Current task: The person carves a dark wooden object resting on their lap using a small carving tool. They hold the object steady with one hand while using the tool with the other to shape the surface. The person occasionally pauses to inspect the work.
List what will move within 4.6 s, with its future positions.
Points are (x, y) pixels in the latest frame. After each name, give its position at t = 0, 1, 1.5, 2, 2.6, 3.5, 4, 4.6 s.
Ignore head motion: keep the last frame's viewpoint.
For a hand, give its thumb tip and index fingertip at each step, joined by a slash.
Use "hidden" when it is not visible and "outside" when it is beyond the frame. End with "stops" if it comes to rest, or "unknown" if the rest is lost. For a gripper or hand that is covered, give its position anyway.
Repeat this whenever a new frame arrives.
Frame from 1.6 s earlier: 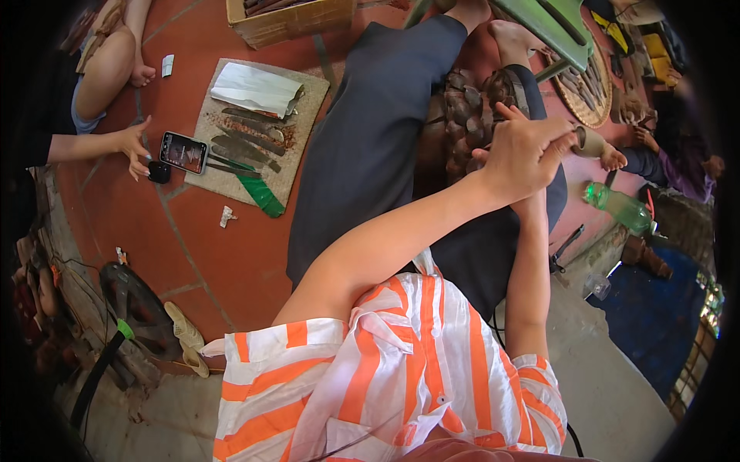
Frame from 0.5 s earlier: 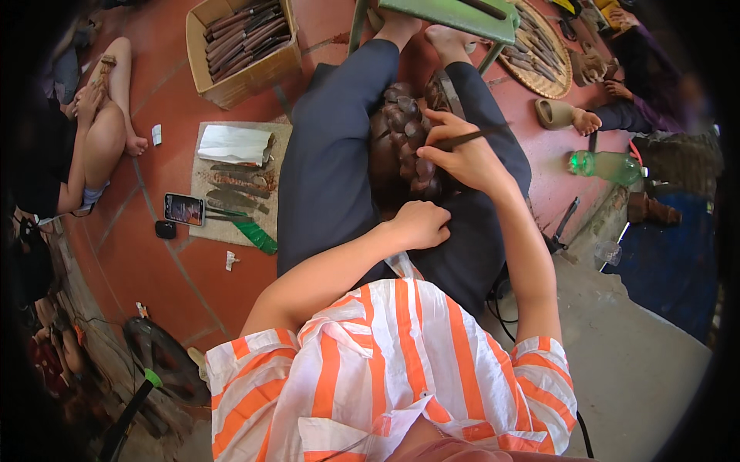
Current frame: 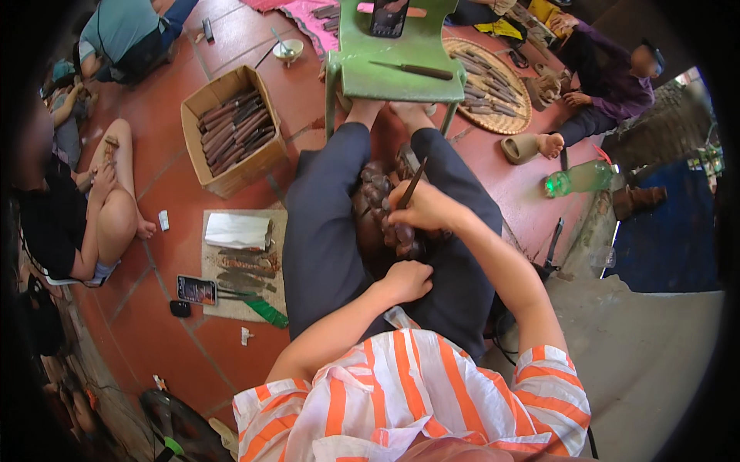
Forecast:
slim metal carving blade: (410, 187) (410, 184) (419, 179) (414, 177) (404, 172) (399, 173) (406, 177) (406, 179)
right hand: (393, 220)/(395, 211) (393, 215)/(398, 204) (397, 211)/(402, 202) (396, 211)/(401, 202) (391, 207)/(393, 198) (389, 206)/(389, 202) (391, 201)/(394, 198) (388, 206)/(394, 200)

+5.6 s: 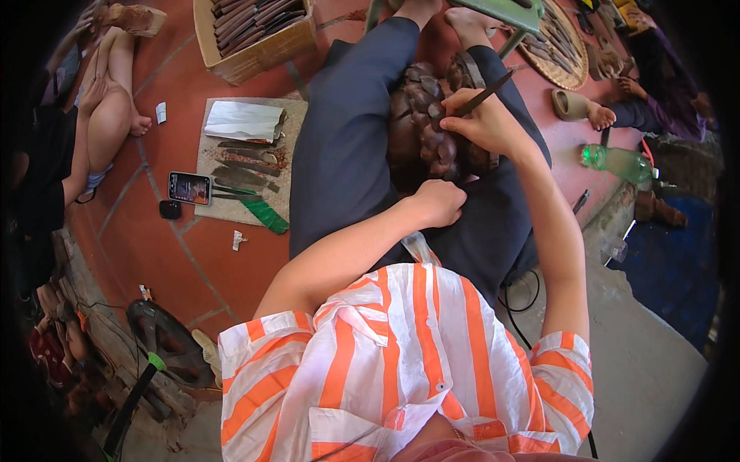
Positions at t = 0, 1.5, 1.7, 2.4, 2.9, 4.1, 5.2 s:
dark carved wooden statue: (428, 125) (431, 123) (431, 123) (431, 123) (431, 123) (416, 124) (452, 120)
slim metal carving blade: (480, 96) (551, 151) (565, 185) (547, 193) (549, 186) (516, 146) (546, 120)
left hand: (455, 211)/(450, 207) (497, 191)/(489, 194) (600, 270)/(565, 227) unknown
right hand: (445, 124)/(450, 117) (505, 132)/(504, 132) (528, 152)/(530, 153) (513, 152)/(517, 156) (533, 158)/(535, 161) (504, 108)/(490, 111) (536, 86)/(527, 92)

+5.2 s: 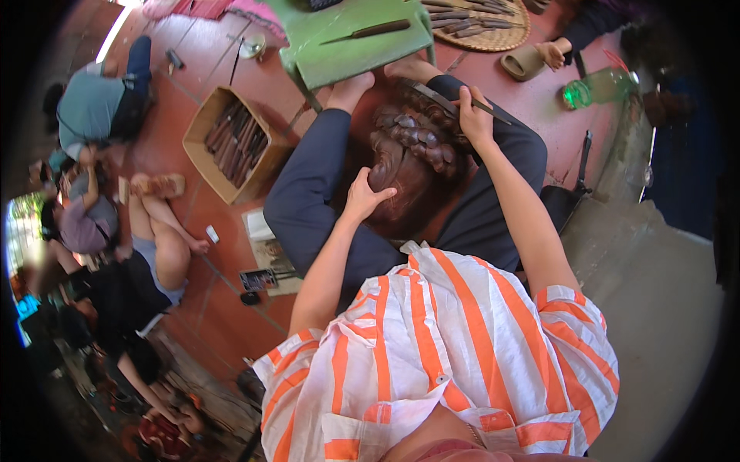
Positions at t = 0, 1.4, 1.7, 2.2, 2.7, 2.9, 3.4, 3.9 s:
dark carved wooden statue: (414, 156) (401, 166) (402, 174) (403, 167) (410, 164) (407, 158) stops
slim metal carving blade: (488, 110) (427, 82) (393, 85) (490, 144) (477, 220) (443, 209) (435, 203) (438, 201)
left hand: (395, 193)/(375, 176) (394, 195)/(380, 193) (395, 204)/(378, 198) (396, 204)/(374, 205) (401, 214)/(400, 206) (439, 217)/(444, 232) (441, 212)/(444, 220) (443, 211)/(449, 219)
right hand: (461, 87)/(460, 94) (404, 73)/(406, 75) (371, 83)/(370, 81) (450, 116)/(439, 126) (451, 191)/(454, 187) (426, 181)/(428, 174) (421, 175)/(421, 169) (424, 174)/(424, 169)

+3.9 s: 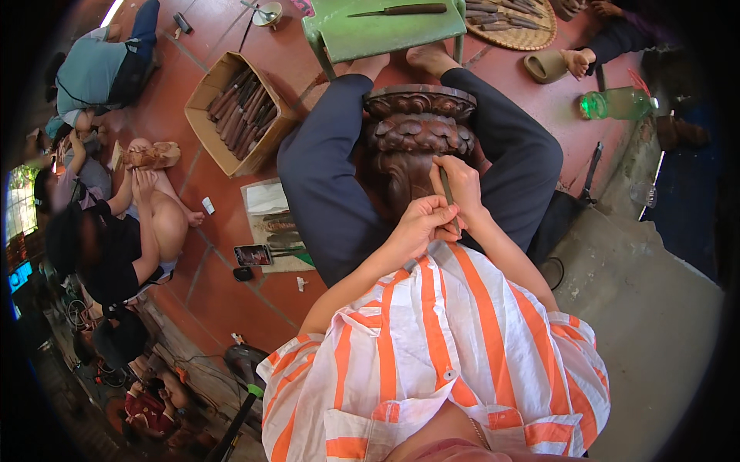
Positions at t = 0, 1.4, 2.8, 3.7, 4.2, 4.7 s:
slim metal carving blade: (449, 194) (471, 166) (467, 141) (460, 150) (481, 145) (469, 158)
left hand: (454, 205)/(458, 214) (408, 106)/(393, 82) stops
right hand: (437, 165)/(437, 159) (438, 145)/(442, 141) (439, 137)/(442, 137) (436, 141)/(439, 139) (447, 134)/(448, 135) (437, 144)/(442, 141)

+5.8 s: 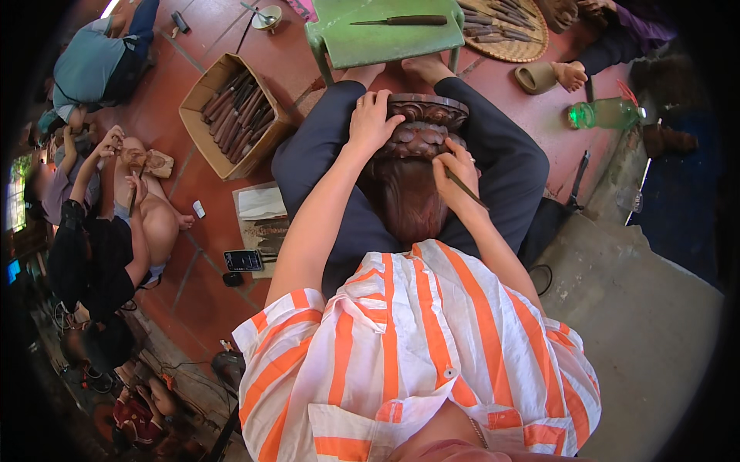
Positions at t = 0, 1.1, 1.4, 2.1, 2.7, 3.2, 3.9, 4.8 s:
slim metal carving blade: (465, 188) (474, 189) (468, 191) (473, 191) (462, 185) (477, 185) (500, 209) (359, 206)
right hand: (438, 160)/(439, 156) (440, 163)/(441, 159) (437, 166)/(438, 161) (442, 162)/(442, 158) (438, 158)/(439, 156) (443, 159)/(443, 158) (478, 186)/(473, 190) (397, 237)/(401, 228)

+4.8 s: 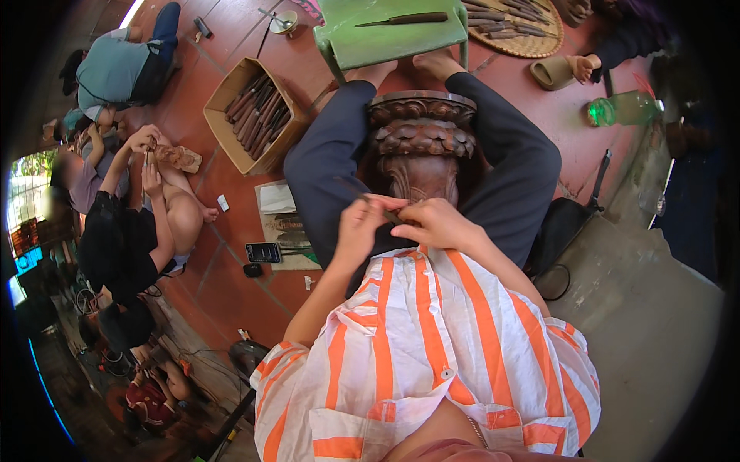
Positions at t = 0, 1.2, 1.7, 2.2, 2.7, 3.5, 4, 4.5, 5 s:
slim metal carving blade: (364, 199) (296, 243) hidden hidden hidden hidden hidden hidden hidden
wide metal carving blade: hidden hidden (304, 248) (298, 249) (285, 243) (463, 171) (471, 170) (523, 146) hidden
left hand: (372, 199)/(388, 203) (304, 235)/(300, 234) (331, 232)/(332, 243) (330, 244)/(329, 247) (291, 244)/(291, 241) (419, 206)/(424, 198) (375, 173)/(378, 172) (332, 134)/(329, 131) (326, 123)/(319, 139)
right hand: (401, 230)/(407, 222) (520, 116)/(540, 114) (521, 117)/(541, 115) (515, 123)/(536, 120) (513, 127)/(528, 117) (435, 180)/(428, 184) (446, 163)/(437, 170) (491, 129)/(479, 124) (527, 104)/(530, 106)

